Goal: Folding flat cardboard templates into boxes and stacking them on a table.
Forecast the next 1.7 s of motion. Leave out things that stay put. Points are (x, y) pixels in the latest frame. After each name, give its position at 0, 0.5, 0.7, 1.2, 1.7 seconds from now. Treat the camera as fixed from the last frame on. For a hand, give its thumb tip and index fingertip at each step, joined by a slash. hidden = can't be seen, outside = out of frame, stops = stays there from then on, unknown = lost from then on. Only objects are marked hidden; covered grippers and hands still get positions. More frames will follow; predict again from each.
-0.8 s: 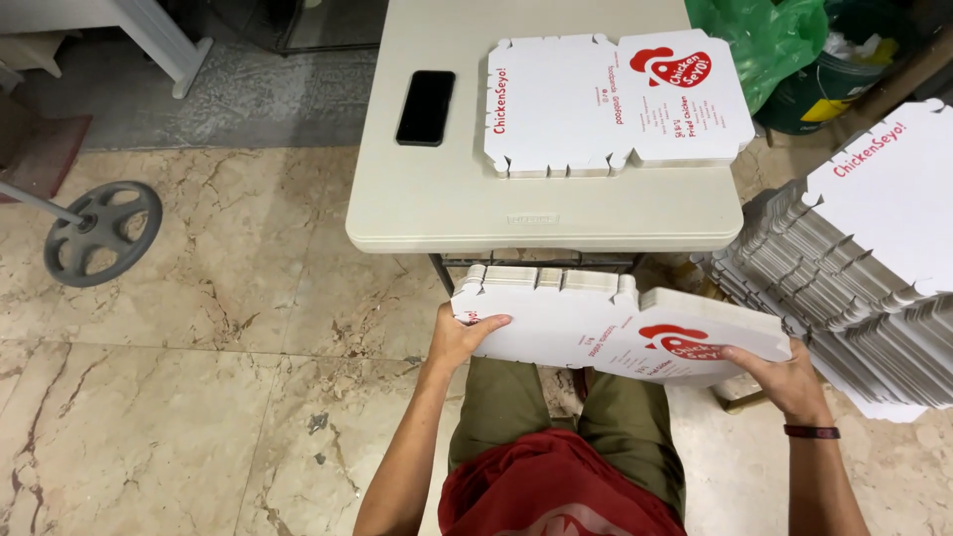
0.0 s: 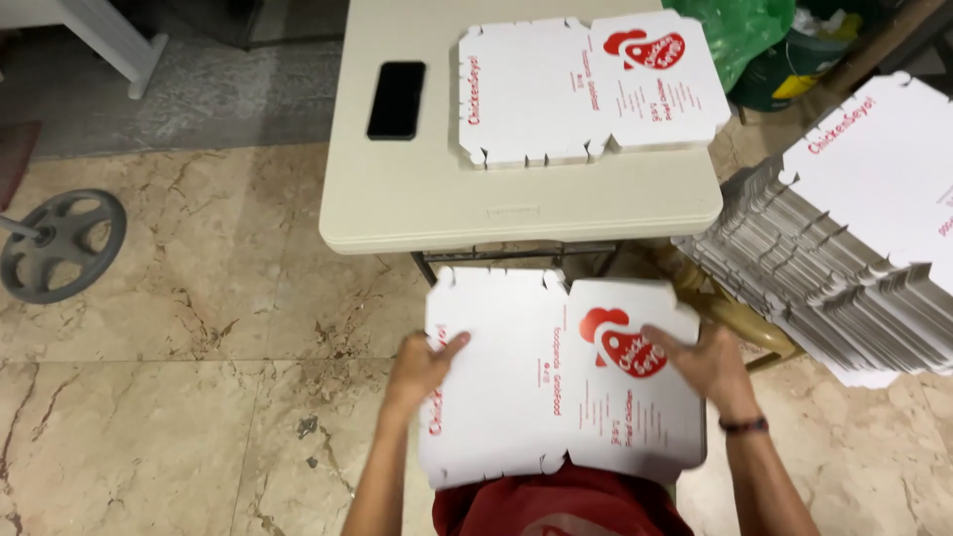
stack of flat white cardboard box templates: (563, 378) (538, 394) (537, 391) (534, 388) (566, 390)
left hand: (465, 341)/(447, 369) (449, 341)/(445, 345) (452, 341)/(458, 350) (435, 348)/(437, 346) (492, 283)/(490, 292)
right hand: (643, 344)/(682, 348) (590, 288)/(608, 300) (575, 292)/(602, 309) (584, 303)/(598, 298) (593, 327)/(617, 304)

